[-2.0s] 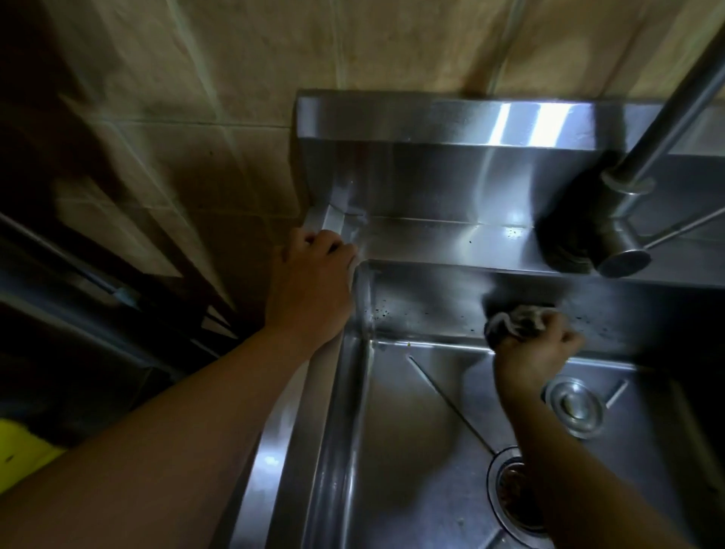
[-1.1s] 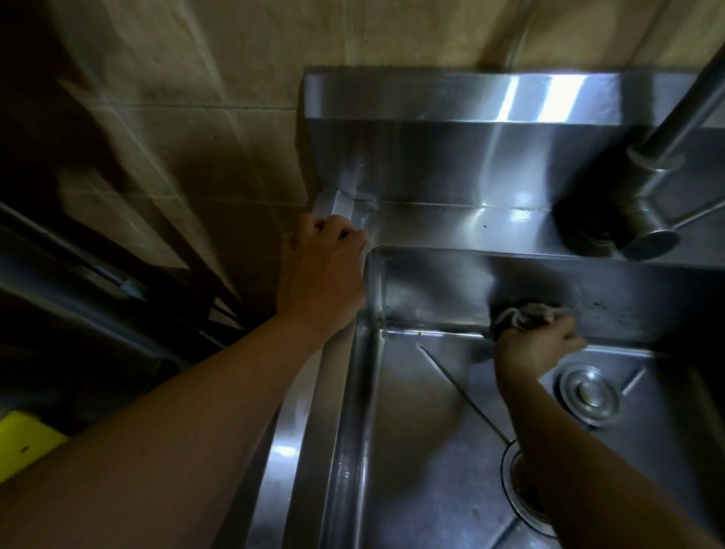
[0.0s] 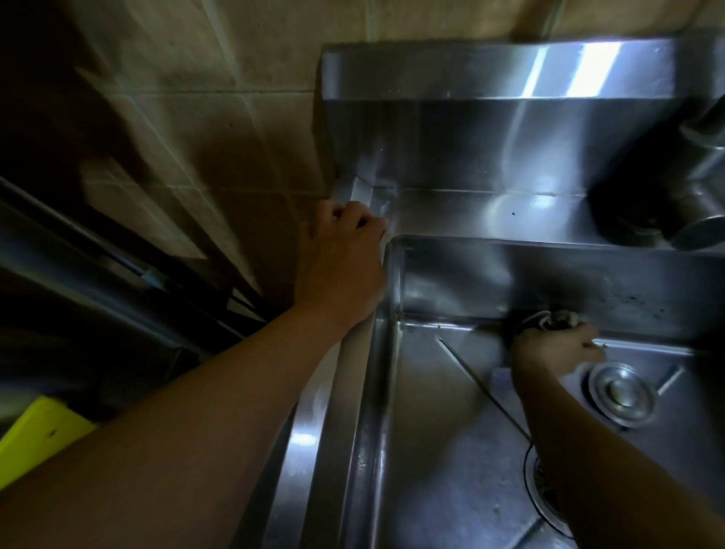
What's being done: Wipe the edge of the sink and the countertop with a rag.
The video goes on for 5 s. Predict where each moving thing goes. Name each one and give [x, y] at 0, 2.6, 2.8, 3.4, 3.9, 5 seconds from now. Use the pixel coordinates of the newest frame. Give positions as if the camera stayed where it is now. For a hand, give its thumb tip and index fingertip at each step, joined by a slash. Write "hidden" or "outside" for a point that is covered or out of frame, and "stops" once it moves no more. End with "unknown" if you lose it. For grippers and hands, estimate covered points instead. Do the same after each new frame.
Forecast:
gray cleaning rag: [546, 324] [437, 306] [478, 298] [553, 282] outside outside
left hand: [378, 253]/[382, 221] [387, 254]/[384, 224] [378, 255]/[381, 227] [532, 284]/[560, 224] [567, 301]/[598, 231] [549, 292]/[581, 249]
right hand: [540, 322]/[573, 328] [454, 295]/[451, 300] [481, 287]/[497, 297] [566, 269]/[562, 279] outside outside

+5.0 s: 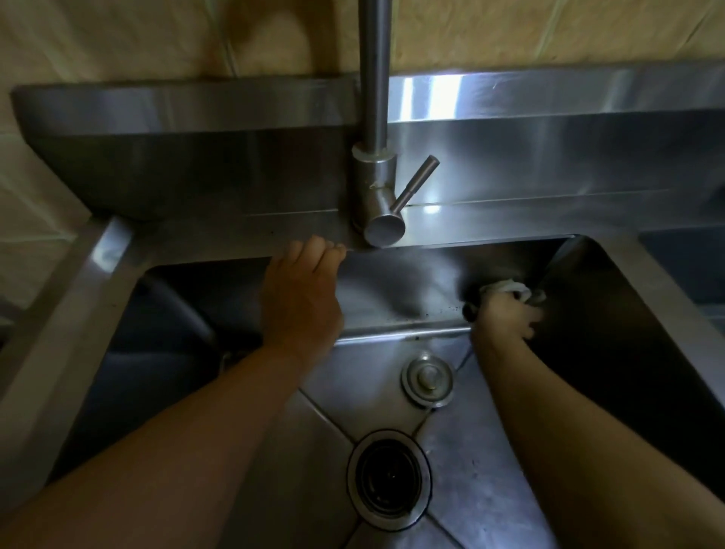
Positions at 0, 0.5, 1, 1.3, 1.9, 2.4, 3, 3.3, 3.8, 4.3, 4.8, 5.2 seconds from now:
gray cleaning rag: [502, 295] [494, 301] [486, 307] [363, 322] [374, 332] [294, 420] [269, 404] [323, 463] [398, 478] outside outside [566, 503]
left hand: [311, 299]/[332, 256] [323, 289]/[333, 254] [313, 297]/[331, 255] [321, 291]/[334, 254] [307, 296]/[334, 251] [305, 301]/[334, 250] [252, 327]/[268, 245] [252, 325]/[268, 243] [279, 406]/[304, 327] [325, 543]/[326, 436] [393, 546]/outside outside/[382, 448]

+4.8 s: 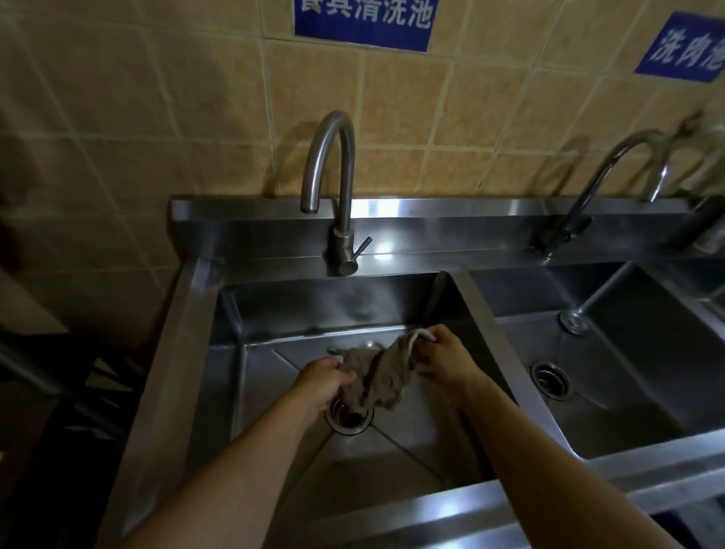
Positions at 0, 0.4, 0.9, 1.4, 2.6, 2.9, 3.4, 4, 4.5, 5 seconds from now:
gray cleaning rag: [378, 371] [399, 338] [399, 314] [395, 334] [371, 374] [365, 373] [363, 374] [357, 380] [358, 384] [354, 405]
left hand: [354, 374]/[353, 369] [348, 379]/[349, 352] [393, 343]/[389, 335] [377, 333]/[382, 302] [376, 398]/[358, 379] [378, 399]/[353, 374] [368, 390]/[355, 378] [364, 380]/[364, 379] [372, 402]/[367, 391] [353, 407]/[346, 386]
right hand: [415, 340]/[414, 337] [421, 296]/[411, 298] [416, 269]/[407, 267] [431, 342]/[430, 320] [377, 365]/[365, 365] [378, 363]/[356, 360] [378, 369]/[354, 370] [365, 375]/[352, 351] [354, 368]/[355, 373] [352, 385]/[350, 387]

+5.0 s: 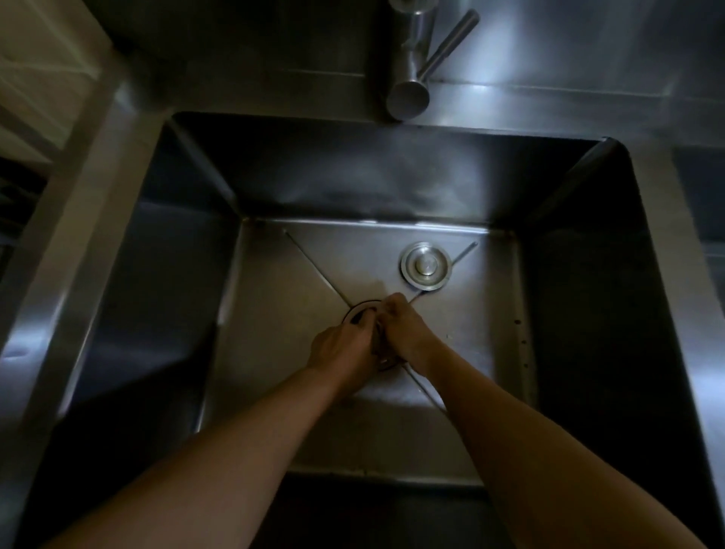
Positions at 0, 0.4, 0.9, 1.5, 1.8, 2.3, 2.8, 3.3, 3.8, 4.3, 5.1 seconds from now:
left hand: [377, 343]/[373, 308] [395, 341]/[403, 337] [387, 346]/[373, 336] [382, 342]/[371, 331] [392, 349]/[382, 338] [392, 361]/[379, 360] [373, 345]/[365, 349] [357, 351]/[356, 348] [361, 342]/[363, 340] [363, 344]/[360, 340] [378, 353]/[373, 330]
right hand: [383, 308]/[379, 309] [375, 319]/[370, 290] [374, 304]/[372, 320] [380, 314]/[382, 332] [382, 310]/[379, 328] [360, 315]/[371, 320] [373, 309]/[374, 329] [373, 316]/[370, 333] [373, 313]/[374, 331] [375, 313]/[371, 333] [390, 332]/[386, 321]

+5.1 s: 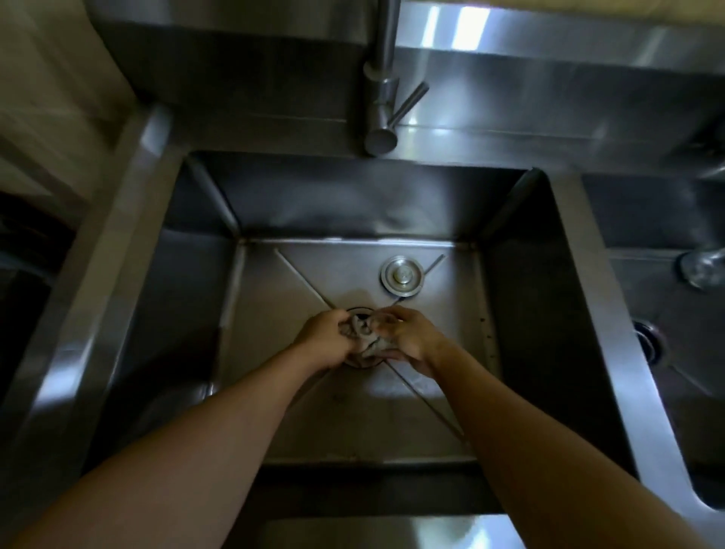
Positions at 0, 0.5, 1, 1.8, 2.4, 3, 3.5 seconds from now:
gray cleaning rag: [366, 337] [369, 312] [406, 315] [483, 254] [486, 230] [447, 251] [459, 265]
left hand: [366, 345]/[361, 328] [337, 286]/[356, 307] [350, 216]/[395, 244] [459, 187]/[426, 196] [399, 194]/[368, 141] [400, 172]/[381, 203] [441, 224]/[450, 217]
right hand: [376, 327]/[371, 320] [433, 299]/[444, 284] [468, 282]/[487, 295] [567, 191]/[552, 209] [624, 230]/[599, 197] [577, 165]/[555, 193] [528, 249]/[504, 230]

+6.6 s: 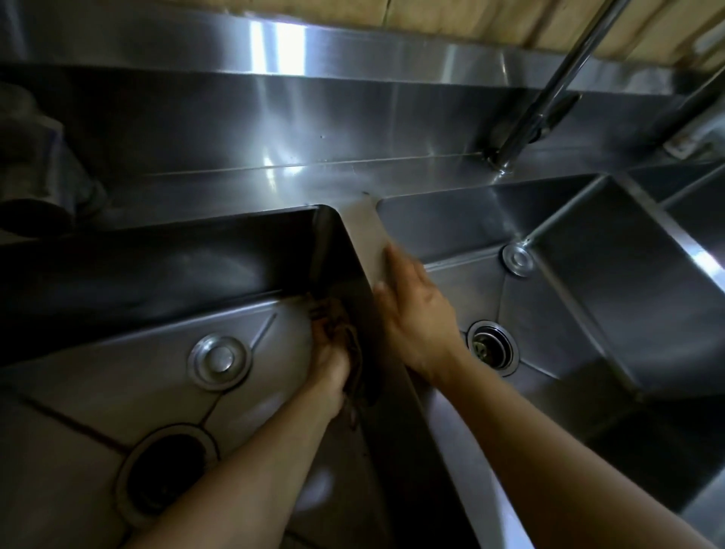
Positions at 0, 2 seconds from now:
gray cleaning rag: [343, 345] [369, 417]
left hand: [341, 321]/[335, 311] [380, 391]/[369, 387]
right hand: [373, 281]/[388, 237] [406, 310]/[408, 269]

